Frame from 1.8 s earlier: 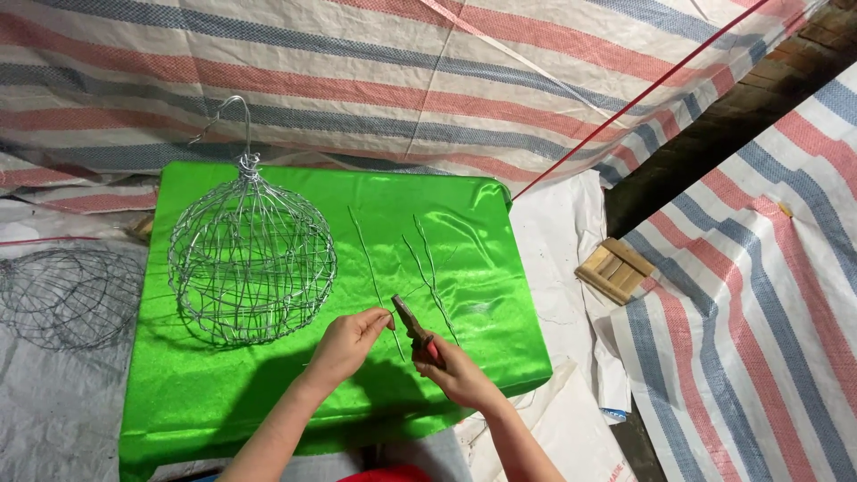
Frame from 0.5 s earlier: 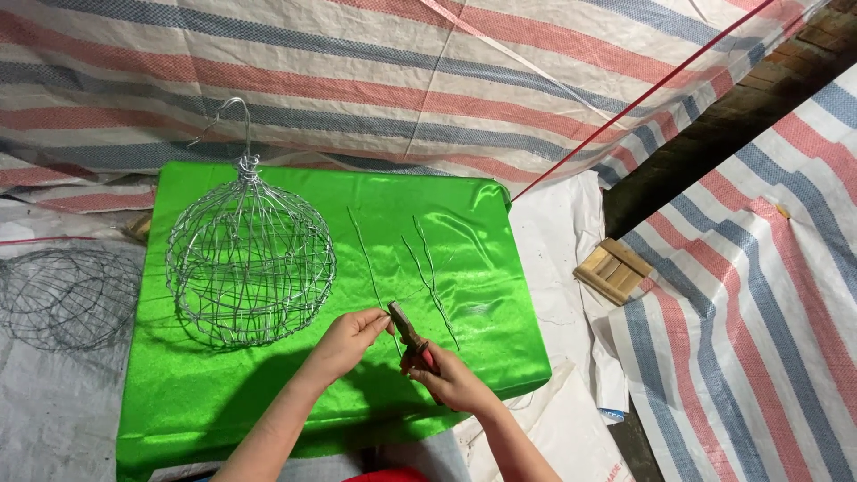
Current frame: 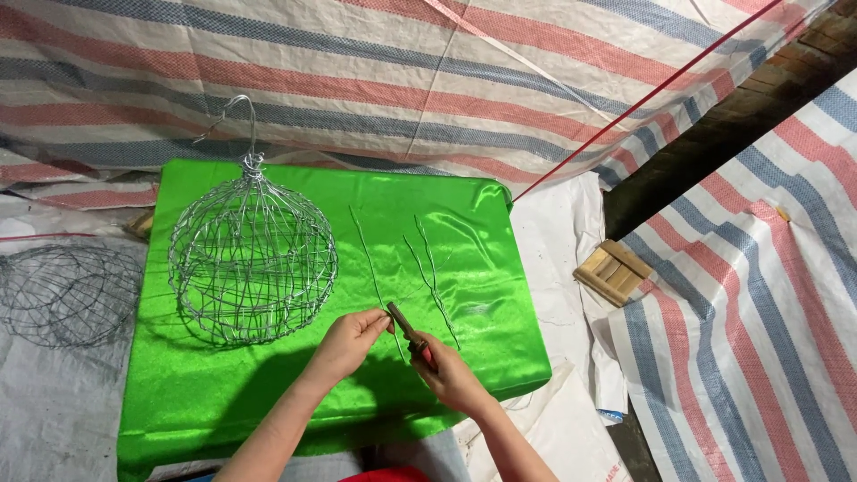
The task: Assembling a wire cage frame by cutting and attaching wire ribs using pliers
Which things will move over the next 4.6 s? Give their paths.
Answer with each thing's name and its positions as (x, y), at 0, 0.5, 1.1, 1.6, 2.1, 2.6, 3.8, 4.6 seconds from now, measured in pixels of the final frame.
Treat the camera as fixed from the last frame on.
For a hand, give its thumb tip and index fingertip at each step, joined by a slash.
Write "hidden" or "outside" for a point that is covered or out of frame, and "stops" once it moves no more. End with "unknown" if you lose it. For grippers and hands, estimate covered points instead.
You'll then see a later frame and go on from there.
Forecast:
red-handled pliers: (414, 340) (415, 344) (415, 344) (415, 342) (416, 342) (417, 340) (430, 363) (438, 353)
thin wire piece: (382, 316) (381, 315) (381, 316) (381, 315) (382, 314) (384, 317) (379, 263) (383, 277)
left hand: (386, 324)/(391, 338) (382, 321)/(386, 337) (383, 321)/(389, 336) (382, 322)/(387, 336) (380, 323)/(393, 322) (380, 324)/(390, 332) (399, 282)/(403, 275) (410, 294)/(414, 293)
right hand: (415, 366)/(407, 339) (412, 374)/(403, 354) (414, 370)/(406, 345) (417, 368)/(410, 336) (412, 374)/(406, 342) (414, 368)/(408, 341) (428, 391)/(415, 364) (428, 375)/(421, 355)

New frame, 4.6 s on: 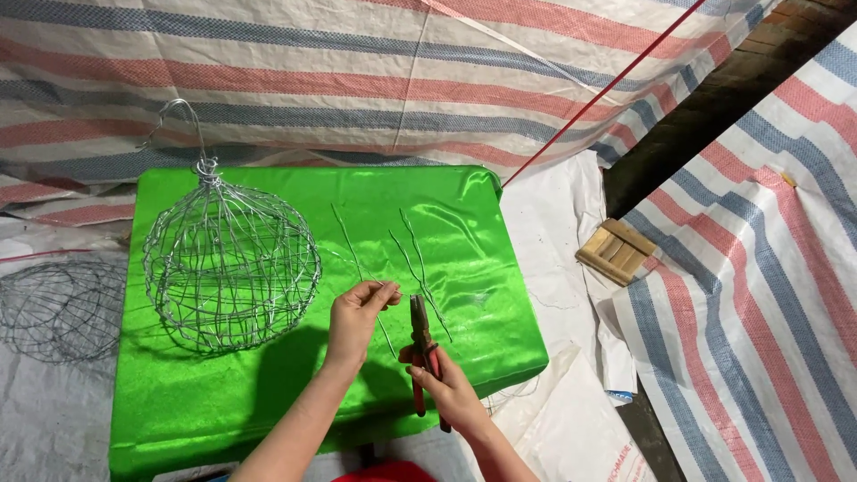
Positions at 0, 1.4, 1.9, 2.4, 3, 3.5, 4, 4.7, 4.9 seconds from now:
red-handled pliers: (424, 348) (456, 335) (456, 333) (471, 327) (469, 329) (468, 330) (460, 325) (457, 322) (452, 327)
thin wire piece: (364, 274) (365, 318) (390, 338) (371, 333) (360, 322) (356, 321) (352, 329) stops
left hand: (392, 290)/(396, 289) (361, 317)/(381, 308) (383, 358)/(401, 347) (369, 343)/(373, 335) (341, 338)/(354, 322) (333, 336)/(347, 319) (333, 349)/(344, 331) stops
right hand: (415, 371)/(408, 352) (444, 353)/(442, 337) (447, 354)/(445, 335) (462, 345)/(457, 326) (459, 347)/(455, 334) (458, 349)/(456, 325) (451, 344)/(451, 320) (448, 340)/(442, 324) (445, 348)/(440, 323)

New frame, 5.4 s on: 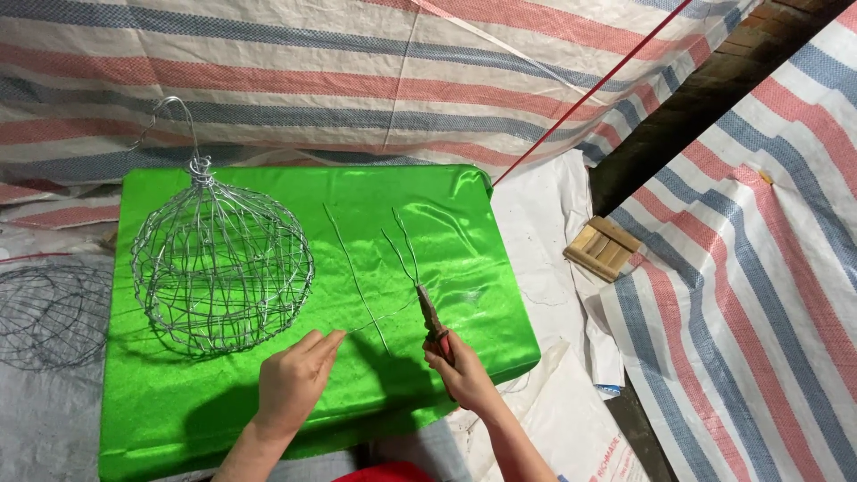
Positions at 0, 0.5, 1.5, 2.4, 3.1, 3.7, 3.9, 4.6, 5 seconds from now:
red-handled pliers: (437, 332) (445, 333) (445, 326) (459, 311) (446, 320) (444, 323) (445, 323) (438, 323) (429, 324)
thin wire piece: (347, 332) (341, 326) (358, 268) stops
thin wire piece: (415, 266) (415, 266) (409, 271) (396, 287) (370, 315) (375, 333) (378, 338) (371, 344) (368, 349)
left hand: (332, 348)/(340, 331) (329, 337)/(334, 326) (409, 296)/(403, 279) (387, 301)/(393, 292) (363, 324)/(372, 321) (365, 341)/(371, 345) (367, 345)/(373, 351) (360, 355)/(364, 360) (358, 359)/(363, 365)
right hand: (428, 357)/(426, 342) (438, 351)/(433, 334) (443, 339)/(431, 325) (453, 329)/(447, 307) (438, 343)/(435, 317) (441, 346)/(432, 325) (438, 347)/(429, 319) (434, 338)/(428, 317) (424, 343)/(421, 312)

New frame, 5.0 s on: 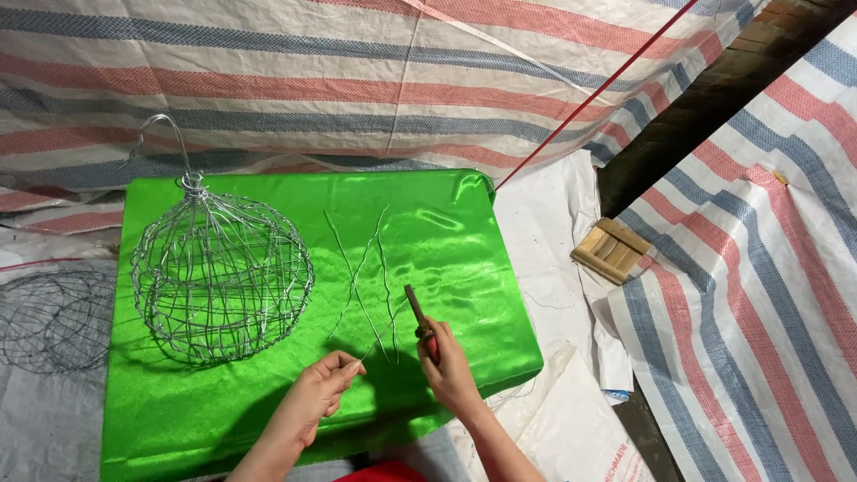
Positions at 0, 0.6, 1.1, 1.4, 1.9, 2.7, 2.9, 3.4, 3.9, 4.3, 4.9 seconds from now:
red-handled pliers: (426, 331) (430, 343) (421, 345) (421, 346) (421, 339) (424, 341) (430, 344) (424, 340) (421, 339) (421, 344) (408, 346)
thin wire piece: (363, 357) (334, 340) (337, 339) (338, 340) (342, 344) (346, 344) (359, 353) (352, 344) (346, 335) (347, 337) (326, 344)
left hand: (354, 367)/(359, 372) (329, 352)/(329, 342) (330, 352)/(327, 341) (332, 352)/(329, 341) (341, 356)/(341, 352) (344, 356)/(350, 359) (354, 362)/(370, 364) (347, 361)/(356, 350) (336, 353)/(340, 337) (337, 352)/(348, 340) (314, 360)/(323, 348)
right hand: (420, 350)/(418, 319) (425, 367)/(414, 340) (418, 373)/(408, 359) (415, 373)/(410, 361) (417, 367)/(410, 342) (419, 366)/(411, 341) (423, 363)/(416, 338) (417, 360)/(412, 333) (415, 363)/(411, 336) (416, 370)/(405, 345) (404, 379)/(396, 351)

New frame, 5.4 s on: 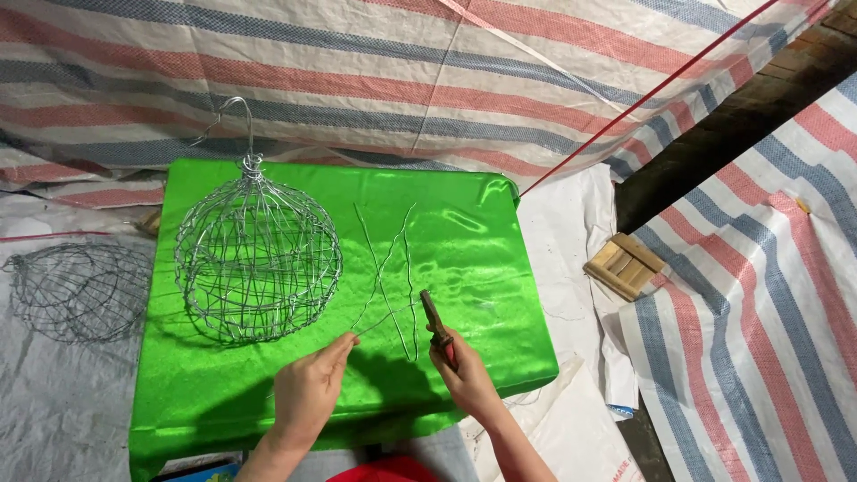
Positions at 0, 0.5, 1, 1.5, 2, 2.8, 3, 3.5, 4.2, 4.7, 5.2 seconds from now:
red-handled pliers: (439, 333) (428, 342) (422, 343) (425, 346) (429, 342) (442, 339) (439, 335) (439, 338) stops
thin wire piece: (358, 336) (347, 336) (371, 337) (384, 330) (373, 327) (387, 329) (387, 333) (391, 337) (395, 354) stops
left hand: (349, 352)/(355, 338) (339, 351)/(351, 347) (370, 344)/(386, 346) (382, 343)/(399, 334) (369, 346)/(377, 327) (384, 343)/(395, 336) (387, 343)/(397, 344) (385, 346)/(391, 363) (387, 361)/(377, 382) (388, 362)/(381, 384) (387, 363)/(385, 384)
right hand: (432, 357)/(427, 331) (419, 366)/(414, 349) (416, 374)/(411, 337) (419, 375)/(409, 352) (423, 367)/(413, 353) (433, 366)/(425, 336) (432, 360)/(424, 332) (433, 367)/(422, 335) (437, 363)/(416, 331) (433, 365)/(418, 338) (426, 360)/(413, 332)

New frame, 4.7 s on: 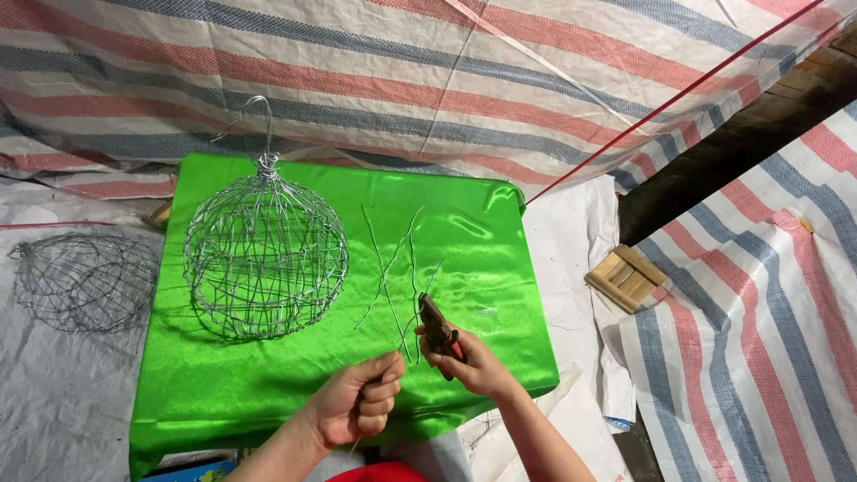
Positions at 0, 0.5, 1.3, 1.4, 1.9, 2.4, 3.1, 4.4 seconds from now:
red-handled pliers: (439, 332) (434, 333) (442, 332) (442, 334) (433, 342) (432, 345) (432, 346) (423, 349)
thin wire piece: (400, 351) (398, 351) (386, 344) (387, 342) (395, 317) (397, 320) (398, 320) (391, 326)
left hand: (390, 356)/(382, 378) (388, 357)/(386, 378) (379, 353)/(393, 358) (385, 354)/(402, 342) (391, 332)/(394, 319) (393, 332)/(408, 339) (394, 326)/(406, 337) (384, 331)/(393, 340)
right hand: (433, 361)/(419, 334) (426, 356)/(415, 328) (438, 357)/(435, 328) (438, 356)/(435, 329) (432, 367)/(427, 336) (430, 373)/(424, 343) (429, 369)/(419, 350) (415, 374)/(406, 351)

